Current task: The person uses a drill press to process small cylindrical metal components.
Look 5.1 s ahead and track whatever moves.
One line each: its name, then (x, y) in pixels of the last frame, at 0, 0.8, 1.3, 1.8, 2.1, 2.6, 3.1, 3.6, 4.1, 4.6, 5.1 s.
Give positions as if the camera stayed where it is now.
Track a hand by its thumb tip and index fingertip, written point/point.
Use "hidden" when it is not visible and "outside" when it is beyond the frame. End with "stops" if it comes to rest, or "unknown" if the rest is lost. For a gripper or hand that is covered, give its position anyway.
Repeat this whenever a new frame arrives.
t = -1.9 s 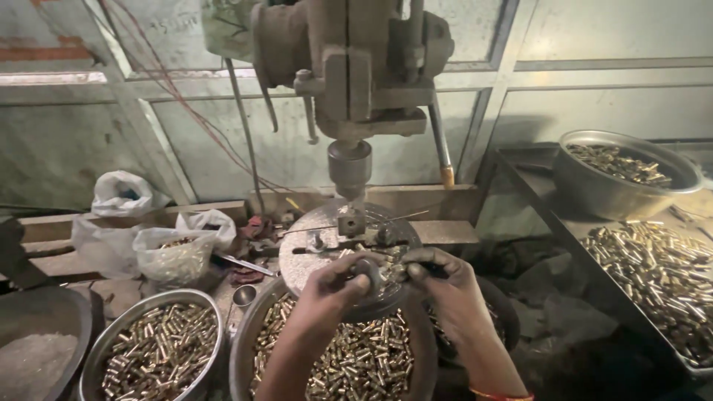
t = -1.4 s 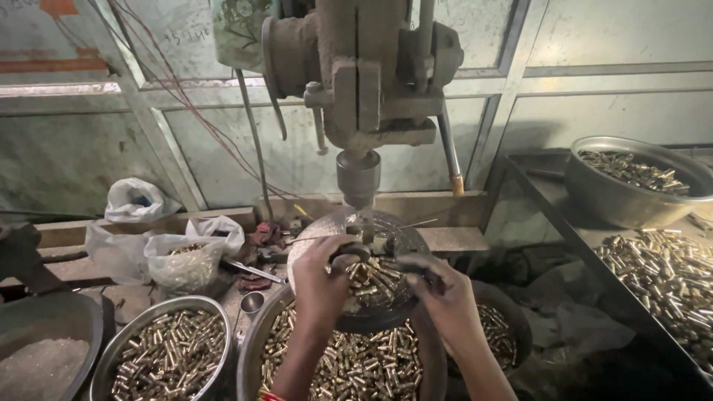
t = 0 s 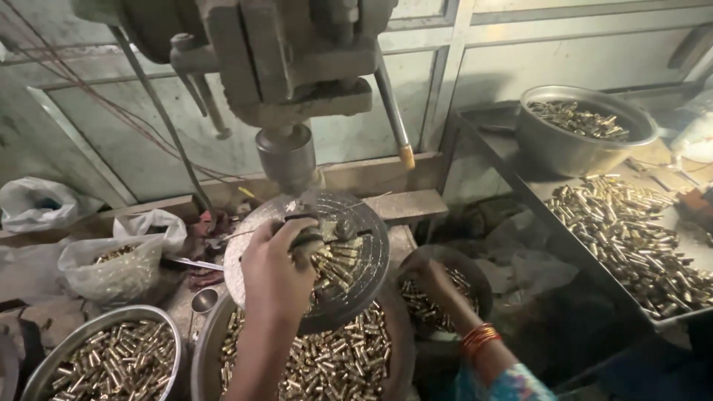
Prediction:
round metal holding jig: (305, 241) (270, 263) (326, 267) (305, 231) (306, 230) (303, 222) (310, 234) (288, 270) (321, 278) (307, 230) (305, 234)
drill press feed lever: (393, 114) (393, 114) (393, 114) (393, 114) (385, 71) (400, 76) (395, 100) (395, 100) (395, 100) (395, 100) (399, 62)
small brass pin: hidden (409, 241) (348, 254) (306, 216) (306, 214) hidden hidden hidden hidden hidden hidden
small brass pin: hidden hidden hidden hidden hidden hidden hidden (393, 238) (343, 263) (309, 216) (303, 220)
left hand: (308, 241)/(312, 218) (280, 270)/(287, 251) (326, 269)/(334, 248) (295, 236)/(277, 196) (306, 235)/(273, 182) (313, 222)/(281, 183) (311, 240)/(315, 216) (294, 273)/(301, 247) (322, 279)/(328, 256) (294, 233)/(278, 202) (304, 240)/(270, 188)
right hand: (412, 270)/(405, 266) (415, 249)/(407, 239) (360, 256)/(353, 237) (394, 234)/(387, 221) (376, 92)/(385, 56) (384, 78)/(383, 75) (428, 293)/(426, 282) (400, 247)/(397, 233) (349, 256)/(337, 248) (393, 238)/(387, 223) (373, 67)/(379, 47)

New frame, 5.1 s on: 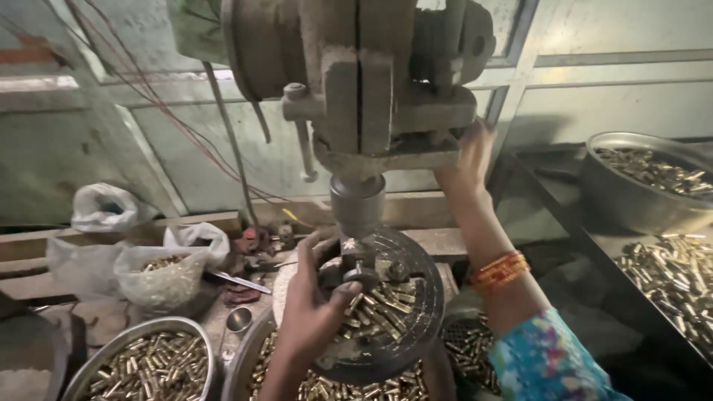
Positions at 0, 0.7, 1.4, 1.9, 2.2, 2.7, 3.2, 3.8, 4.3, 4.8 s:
round metal holding jig: (360, 277) (363, 273) (311, 289) (365, 301) (360, 289) (365, 264) (370, 273) (361, 274) (335, 291) (372, 301)
drill press feed lever: (468, 131) (469, 175) (469, 175) (469, 175) (469, 175) (469, 175) (460, 136) (455, 163) stops
small brass pin: hidden hidden (434, 292) (386, 290) (379, 275) (366, 251) (371, 262) hidden hidden hidden
small brass pin: hidden hidden hidden hidden hidden hidden hidden hidden (460, 284) (394, 294)
left hand: (358, 283)/(332, 230) (360, 283)/(367, 256) (314, 290)/(310, 268) (360, 300)/(370, 286) (362, 295)/(364, 278) (359, 267)/(339, 221) (366, 278)/(342, 234) (357, 281)/(366, 256) (341, 298)/(340, 277) (373, 306)/(378, 289)
right hand: (436, 128)/(444, 111) (449, 332)/(441, 324) (444, 296)/(439, 285) (405, 295)/(397, 278) (413, 305)/(395, 279) (455, 199)/(487, 172) (430, 138)/(434, 123) (452, 339)/(453, 337) (465, 292)/(464, 279) (412, 304)/(396, 288)

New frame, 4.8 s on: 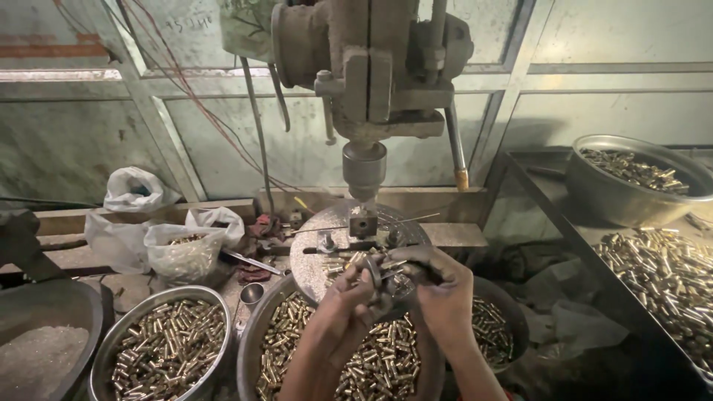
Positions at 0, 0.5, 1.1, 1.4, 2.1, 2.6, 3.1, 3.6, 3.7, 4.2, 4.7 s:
round metal holding jig: (372, 273) (359, 244) (365, 246) (362, 247) (352, 263) (354, 264) (366, 271) (369, 273) (369, 274) (361, 249) (360, 244)
drill press feed lever: (456, 145) (456, 145) (461, 127) (454, 149) (450, 145) stops
small brass pin: (393, 265) (362, 231) (366, 235) hidden hidden hidden hidden hidden hidden hidden hidden
small brass pin: hidden hidden hidden hidden hidden (426, 267) (401, 261) (387, 261) (385, 263) (364, 229) (362, 230)
left hand: (373, 277)/(378, 262) (348, 254)/(354, 220) (370, 248)/(345, 205) (362, 252)/(341, 216) (356, 265)/(356, 244) (352, 268)/(358, 256) (365, 273)/(373, 257) (367, 275)/(370, 259) (368, 275)/(369, 262) (350, 255)/(362, 237) (352, 247)/(330, 195)
right hand: (409, 275)/(395, 259) (447, 266)/(434, 245) (431, 128)/(435, 117) (451, 179)/(453, 157) (450, 323)/(448, 317) (430, 277)/(427, 265) (413, 261)/(413, 252) (404, 255)/(410, 248) (400, 258)/(404, 249) (418, 270)/(414, 256) (456, 254)/(454, 244)

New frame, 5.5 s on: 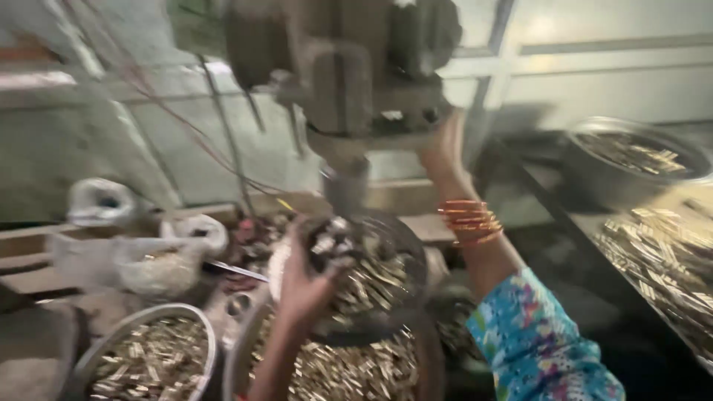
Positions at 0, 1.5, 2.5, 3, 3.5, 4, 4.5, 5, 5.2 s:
round metal holding jig: (340, 256) (337, 258) (345, 242) (338, 248) (328, 260) (349, 278) (360, 288) (338, 264) (334, 247)
drill press feed lever: (443, 114) (440, 131) (443, 107) (436, 133) stops
small brass pin: hidden hidden hidden hidden hidden (427, 267) (381, 273) (351, 243) (338, 231)
left hand: (348, 262)/(316, 216) (340, 269)/(338, 248) (344, 250)/(320, 205) (339, 252)/(333, 224) (331, 270)/(331, 242) (349, 284)/(354, 261) (360, 293)/(372, 271) (345, 271)/(345, 255) (329, 257)/(333, 237)
right hand: (416, 113)/(420, 99) (388, 270)/(382, 250) (417, 94)/(422, 86) (453, 272)/(449, 266) (448, 312)/(449, 302) (434, 270)/(431, 261) (401, 262)/(394, 260) (393, 275)/(386, 252) (398, 271)/(390, 254)

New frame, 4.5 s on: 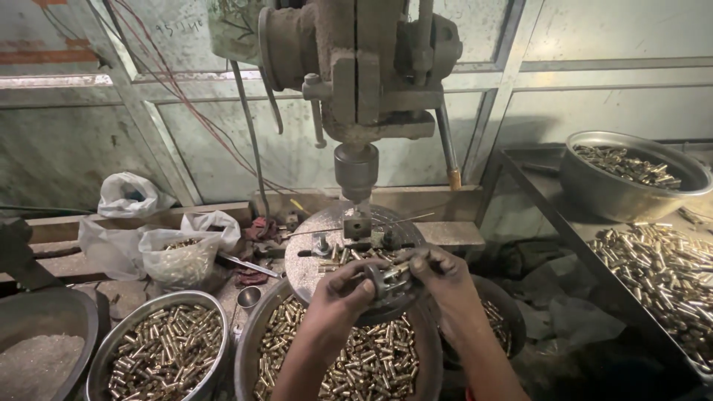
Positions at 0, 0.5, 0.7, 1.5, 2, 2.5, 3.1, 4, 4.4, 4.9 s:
round metal holding jig: (374, 281) (356, 259) (353, 244) (358, 262) (354, 237) (344, 264) (365, 273) (358, 245) (357, 228) (366, 253)
drill press feed lever: (447, 144) (447, 144) (447, 144) (456, 113) (446, 138) (446, 138) (446, 138) (446, 138) (446, 138) (454, 123)
small brass pin: (394, 271) (368, 241) (357, 230) (360, 251) hidden hidden hidden hidden hidden hidden
small brass pin: hidden hidden hidden hidden hidden hidden (387, 267) (368, 233) (359, 218) (367, 242)
left hand: (374, 284)/(386, 266) (361, 266)/(362, 252) (348, 252)/(352, 234) (357, 265)/(339, 218) (354, 244)/(357, 221) (351, 270)/(351, 248) (365, 280)/(373, 258) (343, 252)/(351, 230) (361, 232)/(341, 188) (366, 256)/(338, 212)
right hand: (413, 261)/(406, 259) (405, 270)/(400, 250) (410, 267)/(403, 252) (427, 121)/(436, 103) (446, 268)/(442, 263) (454, 297)/(452, 292) (400, 266)/(398, 256) (446, 233)/(435, 227) (458, 147)/(475, 109) (437, 115)/(434, 110)

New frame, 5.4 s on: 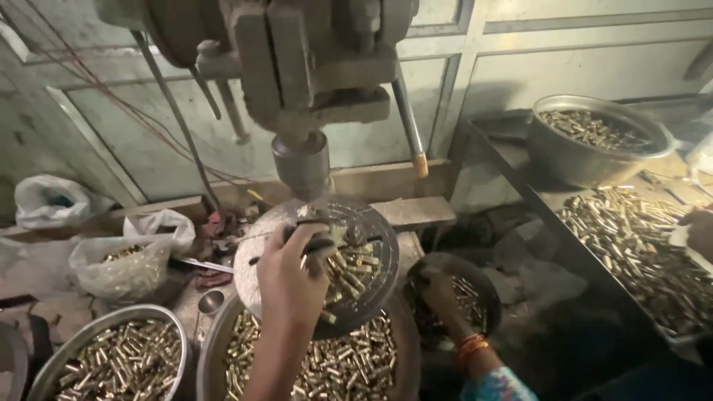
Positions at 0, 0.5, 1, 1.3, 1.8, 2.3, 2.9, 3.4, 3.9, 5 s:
round metal holding jig: (317, 246) (292, 271) (334, 282) (310, 269) (316, 236) (325, 253) (322, 243) (277, 271) (337, 275) (318, 251)
drill press feed lever: (408, 123) (408, 123) (408, 123) (408, 123) (408, 123) (422, 96) (416, 116) (416, 116) (416, 116) (423, 81)
small brass pin: hidden hidden (360, 267) (320, 243) (317, 222) hidden hidden hidden hidden hidden
small brass pin: hidden hidden hidden hidden hidden hidden hidden (424, 254) (357, 266) (318, 237)
left hand: (321, 252)/(322, 226) (303, 277)/(301, 251) (334, 284)/(344, 260) (321, 274)/(321, 250) (318, 241)/(287, 187) (323, 260)/(293, 210) (329, 247)/(329, 222) (290, 277)/(291, 253) (334, 276)/(338, 258) (322, 255)/(292, 206)
right hand: (421, 283)/(419, 276) (440, 274)/(435, 264) (373, 260)/(369, 252) (367, 268)/(361, 244) (398, 132)/(431, 81) (408, 97)/(408, 74) (438, 299)/(435, 297) (432, 256)/(429, 248) (374, 271)/(364, 254) (391, 78)/(395, 70)

